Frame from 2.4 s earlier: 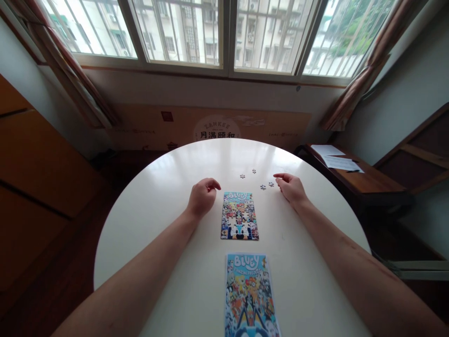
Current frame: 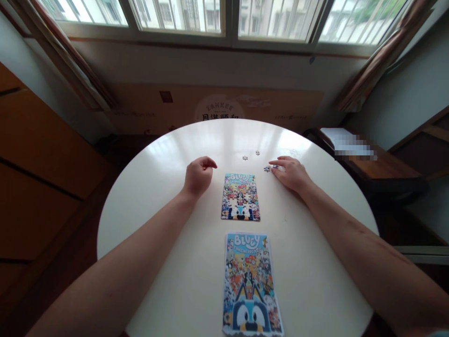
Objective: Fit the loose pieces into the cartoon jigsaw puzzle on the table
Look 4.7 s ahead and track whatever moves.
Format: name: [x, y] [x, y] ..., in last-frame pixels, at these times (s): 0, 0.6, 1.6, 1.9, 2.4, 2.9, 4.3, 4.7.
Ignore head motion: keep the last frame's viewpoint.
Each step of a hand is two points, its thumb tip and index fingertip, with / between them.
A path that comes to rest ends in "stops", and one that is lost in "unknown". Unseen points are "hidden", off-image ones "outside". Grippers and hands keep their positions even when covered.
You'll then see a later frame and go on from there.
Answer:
small dark blue jigsaw piece: [267, 169] [265, 168] [251, 175] [266, 176] stops
small pale multicolored jigsaw piece: [257, 153] [257, 153] [257, 153] [257, 153] [257, 153] [260, 152] [237, 187] [238, 191]
left hand: [208, 169]/[216, 168] [206, 169]/[214, 168] [240, 175]/[242, 176] [218, 163]/[220, 166] [218, 163]/[219, 166] [219, 163]/[220, 164] [237, 192]/[236, 195] [239, 190]/[234, 194]
right hand: [274, 166]/[270, 162] [266, 169]/[265, 168] [253, 177]/[254, 176] [270, 175]/[267, 176] [260, 153]/[261, 149] [259, 154]/[262, 150] [240, 191]/[234, 187] [243, 194]/[240, 193]

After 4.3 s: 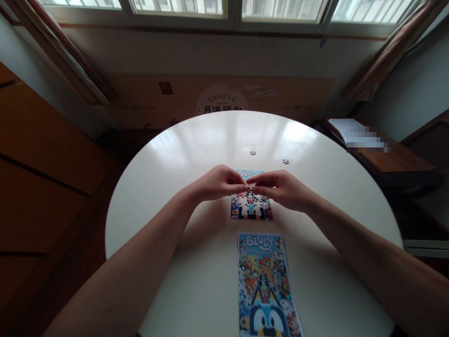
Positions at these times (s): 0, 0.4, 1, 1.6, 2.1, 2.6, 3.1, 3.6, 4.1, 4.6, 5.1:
small pale multicolored jigsaw piece: [250, 186] [251, 191] [248, 189] [240, 196] [237, 197] [241, 195] [240, 195] [243, 199] [243, 200] hidden hidden
left hand: [247, 190]/[247, 193] [249, 187]/[244, 192] [242, 188]/[240, 190] [234, 195]/[229, 194] [234, 196]/[229, 195] [241, 198]/[228, 195] [237, 195]/[225, 194] [239, 198]/[226, 194] [238, 198]/[224, 192] [228, 161]/[213, 173] [232, 170]/[237, 169]
right hand: [251, 190]/[244, 185] [254, 192]/[250, 191] [256, 189]/[252, 191] [247, 200]/[245, 201] [245, 201]/[242, 203] [256, 194]/[246, 194] [255, 199]/[245, 202] [254, 198]/[247, 201] [253, 197]/[247, 201] [298, 146]/[287, 146] [327, 139]/[317, 137]

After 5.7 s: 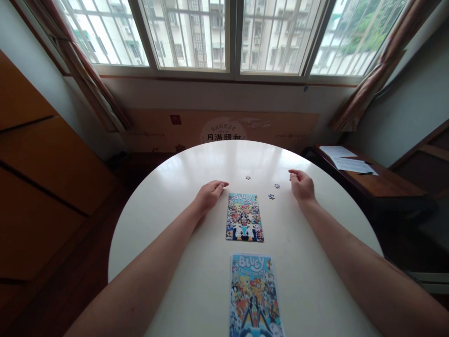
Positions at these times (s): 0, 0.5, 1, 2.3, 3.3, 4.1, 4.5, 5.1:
small patterned jigsaw piece: [248, 177] [248, 177] [248, 177] [253, 203] stops
left hand: [222, 184]/[229, 185] [222, 180]/[228, 183] [221, 180]/[228, 183] [254, 203]/[253, 206] stops
right hand: [292, 174]/[288, 172] [257, 174]/[255, 170] [250, 178]/[249, 175] [252, 203]/[255, 201] [256, 206]/[254, 204] [255, 208]/[254, 209] [254, 207]/[254, 207] [255, 205]/[254, 205]

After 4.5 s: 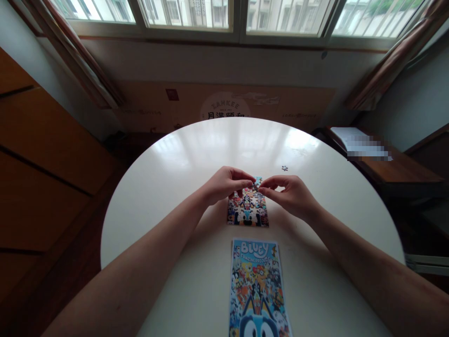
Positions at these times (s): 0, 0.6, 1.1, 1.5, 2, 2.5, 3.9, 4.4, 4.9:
left hand: [253, 185]/[256, 184] [254, 187]/[255, 187] [254, 189]/[254, 188] [257, 194]/[253, 198] [257, 196]/[252, 202] [260, 198]/[256, 200] [251, 191]/[253, 192] [261, 191]/[258, 197] [256, 189]/[253, 195]
right hand: [258, 190]/[258, 191] [259, 188]/[258, 188] [261, 187]/[260, 182] [258, 191]/[257, 183] [265, 187]/[262, 186] [262, 196]/[261, 194] [265, 198]/[256, 184] [264, 195]/[255, 179] [263, 198]/[254, 185]

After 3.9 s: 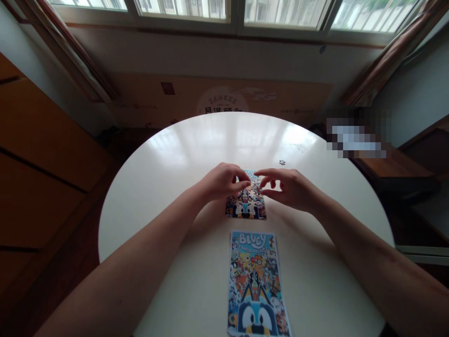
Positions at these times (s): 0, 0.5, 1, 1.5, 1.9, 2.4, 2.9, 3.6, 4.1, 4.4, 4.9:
small patterned jigsaw piece: [252, 184] [258, 185] [255, 181] [250, 193] stops
left hand: [249, 185]/[251, 186] [259, 184]/[256, 191] [254, 182]/[251, 189] [244, 196]/[251, 191] [244, 196]/[250, 191] [243, 195]/[250, 194] [241, 195]/[249, 192] [242, 194]/[251, 195] stops
right hand: [263, 191]/[253, 178] [261, 188]/[252, 172] [261, 191]/[252, 178] [256, 195]/[253, 196] [256, 195]/[252, 197] [260, 196]/[251, 196] [261, 199]/[250, 199] [271, 179]/[266, 181] [271, 178]/[265, 179] [269, 180]/[263, 181] [267, 182]/[261, 183]

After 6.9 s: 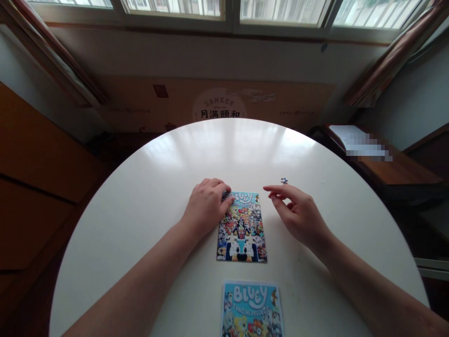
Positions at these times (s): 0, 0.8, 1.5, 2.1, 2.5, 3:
left hand: [232, 197]/[230, 194] [232, 197]/[230, 193] [232, 196]/[231, 190] [232, 196]/[231, 192] [233, 196]/[235, 194] [235, 200]/[238, 203]
right hand: [274, 197]/[263, 190] [273, 197]/[262, 188] [276, 195]/[267, 184] [281, 192]/[273, 181] [280, 192]/[272, 182] [278, 194]/[269, 186]

